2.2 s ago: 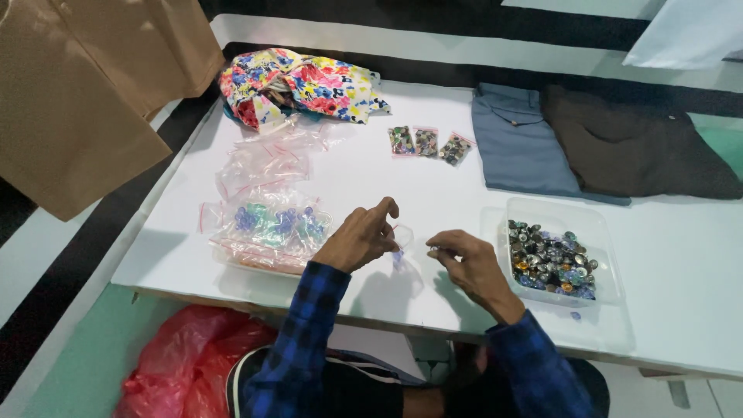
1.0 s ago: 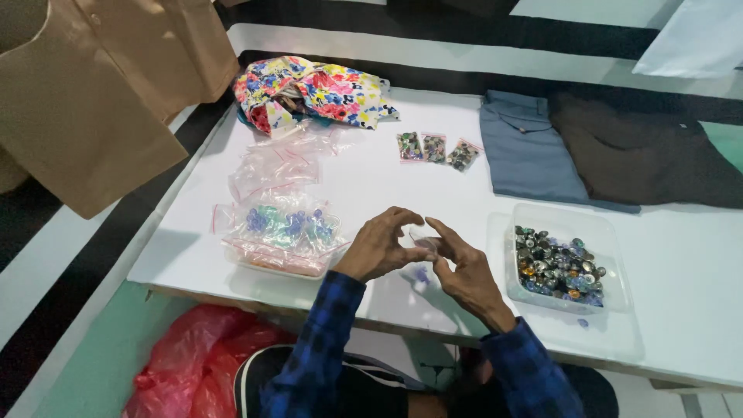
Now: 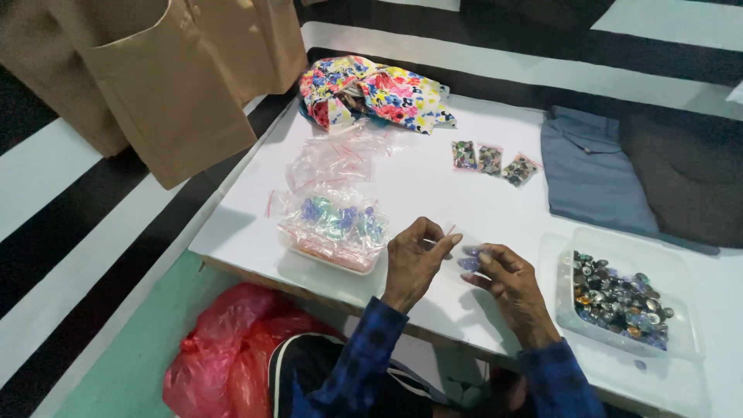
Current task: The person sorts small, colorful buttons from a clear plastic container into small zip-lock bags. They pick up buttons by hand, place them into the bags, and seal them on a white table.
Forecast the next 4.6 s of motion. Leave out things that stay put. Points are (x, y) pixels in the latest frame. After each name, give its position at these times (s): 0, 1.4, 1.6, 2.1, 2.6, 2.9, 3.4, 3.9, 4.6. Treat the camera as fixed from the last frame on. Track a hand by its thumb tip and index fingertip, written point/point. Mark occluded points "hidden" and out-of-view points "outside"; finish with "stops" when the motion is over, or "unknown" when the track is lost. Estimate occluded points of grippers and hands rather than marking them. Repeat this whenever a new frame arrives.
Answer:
small zip-lock bag of blue buttons: (467, 254) (365, 225) (362, 225) (361, 225) (357, 224) (356, 221) (356, 222) (358, 221) (361, 229)
left hand: (461, 236)/(444, 243) (369, 257)/(341, 231) (366, 247)/(341, 230) (355, 248)/(340, 235) (356, 250)/(340, 245) (358, 250)/(338, 244) (356, 251)/(332, 234) (354, 245)/(323, 227) (351, 252)/(323, 230)
right hand: (480, 254)/(476, 247) (389, 225)/(395, 219) (379, 239)/(383, 236) (370, 227)/(373, 210) (353, 239)/(349, 214) (354, 240)/(348, 218) (355, 240)/(352, 215) (357, 231)/(352, 208) (354, 239)/(358, 211)

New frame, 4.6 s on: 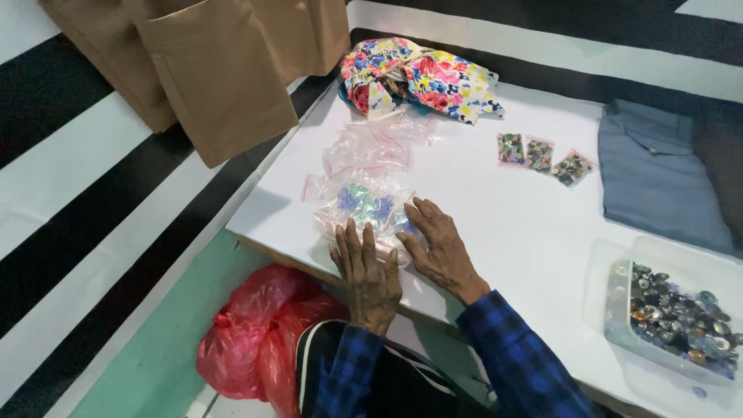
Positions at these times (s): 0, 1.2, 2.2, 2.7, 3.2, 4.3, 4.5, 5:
left hand: (395, 250)/(368, 224) (462, 291)/(458, 269) (650, 316)/(665, 306) (654, 315)/(679, 300) (646, 309)/(691, 289) (654, 292)/(683, 290) (644, 300)/(672, 297) (648, 300)/(677, 292)
right hand: (398, 236)/(404, 206) (495, 235)/(496, 217) (703, 337)/(702, 324) (739, 307)/(709, 290) (694, 311)/(692, 303) (696, 304)/(686, 297) (696, 313)/(688, 311) (680, 300)/(686, 300)

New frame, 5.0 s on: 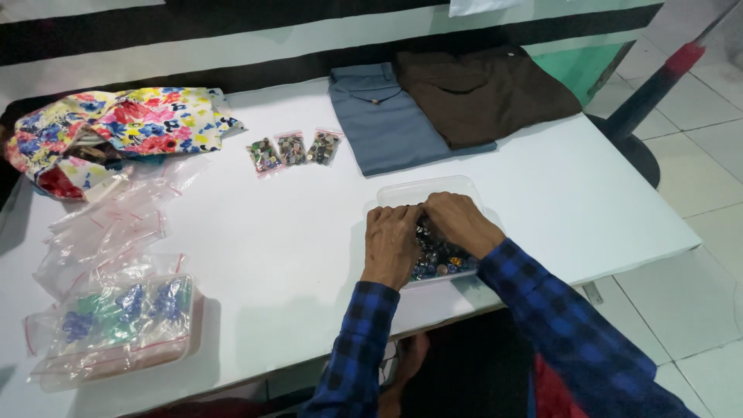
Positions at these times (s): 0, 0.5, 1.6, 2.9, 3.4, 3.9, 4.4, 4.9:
small bunch of blue buttons: hidden hidden (430, 221) (304, 275) (307, 284) stops
left hand: (409, 234)/(420, 217) (420, 235)/(418, 222) (422, 227)/(422, 222) (299, 287)/(297, 277) (297, 298)/(295, 284) (302, 295)/(299, 282) (308, 284)/(305, 273) (407, 246)/(417, 234)
right hand: (429, 219)/(434, 216) (429, 220)/(423, 224) (421, 206)/(414, 219) (307, 284)/(293, 275) (302, 298)/(293, 263) (309, 292)/(300, 267) (364, 304)/(359, 284) (443, 244)/(412, 232)

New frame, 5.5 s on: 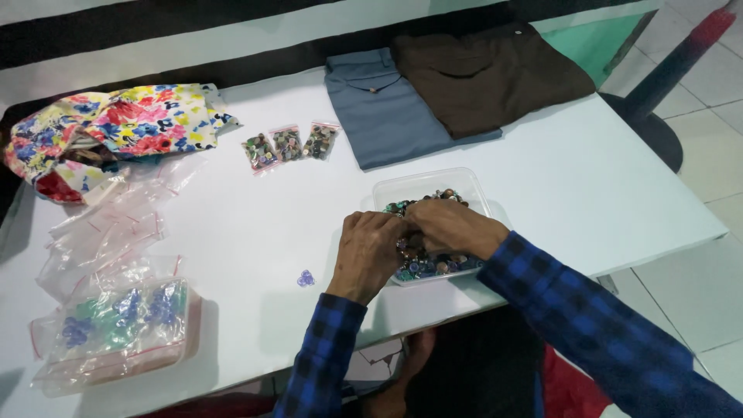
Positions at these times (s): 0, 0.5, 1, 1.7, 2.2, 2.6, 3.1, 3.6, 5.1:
left hand: (398, 233)/(406, 230) (392, 236)/(402, 208) (398, 241)/(403, 217) (399, 222)/(405, 206) (392, 227)/(406, 212) (401, 234)/(406, 213) (401, 233)/(409, 217) (408, 218)/(407, 211) (396, 230)/(409, 211)
right hand: (423, 236)/(413, 226) (424, 232)/(418, 229) (424, 225)/(423, 222) (419, 214)/(414, 211) (437, 206)/(433, 208) (438, 231)/(424, 238) (435, 226)/(422, 225) (459, 211)/(453, 212) (449, 209)/(440, 207)

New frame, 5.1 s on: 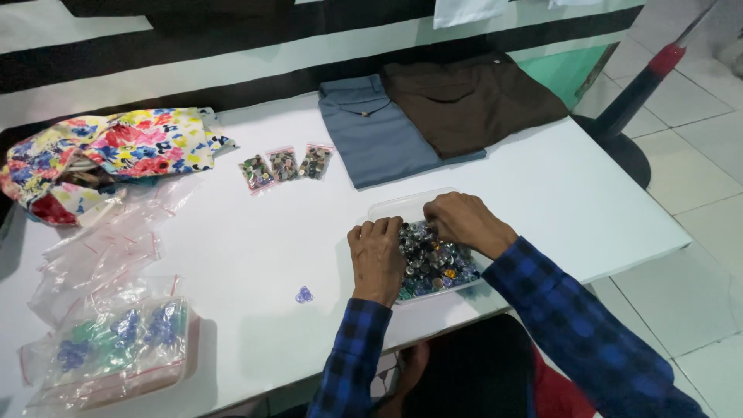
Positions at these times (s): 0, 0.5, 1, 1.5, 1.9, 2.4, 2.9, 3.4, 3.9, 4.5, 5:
left hand: (390, 244)/(401, 225) (394, 243)/(405, 227) (413, 241)/(407, 234) (398, 240)/(408, 221) (398, 237)/(410, 229) (412, 243)/(413, 227) (412, 241)/(414, 233) (407, 237)/(411, 228) (407, 241)/(410, 231) (405, 241)/(412, 226) (408, 258)/(410, 242)
right hand: (439, 223)/(430, 221) (419, 231)/(411, 229) (410, 231)/(409, 241) (439, 233)/(425, 232) (453, 230)/(442, 230) (421, 225)/(413, 228) (434, 225)/(419, 225) (421, 232)/(408, 232) (446, 225)/(437, 224) (429, 230)/(426, 226) (428, 232)/(425, 224)

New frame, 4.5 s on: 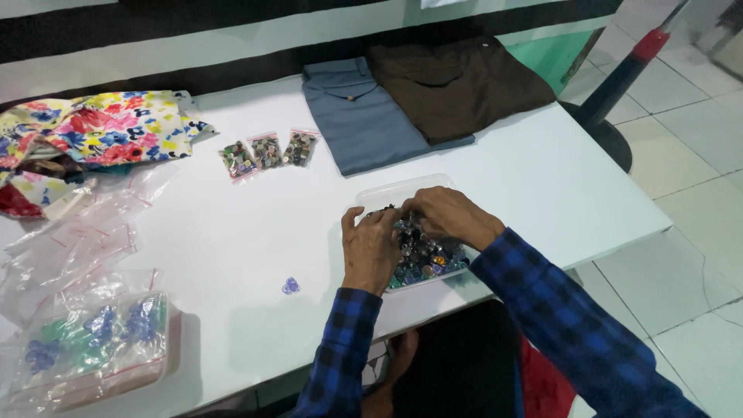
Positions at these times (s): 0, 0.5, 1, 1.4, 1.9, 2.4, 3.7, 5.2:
left hand: (394, 231)/(401, 216) (397, 247)/(399, 232) (404, 226)/(402, 213) (394, 223)/(398, 219) (390, 226)/(398, 216) (418, 237)/(420, 236) (282, 310)/(280, 304) (306, 306)/(295, 294)
right hand: (418, 219)/(416, 215) (417, 221)/(414, 213) (414, 218)/(404, 209) (410, 214)/(400, 216) (413, 212)/(408, 209) (434, 212)/(424, 204) (295, 307)/(293, 300) (328, 320)/(321, 296)

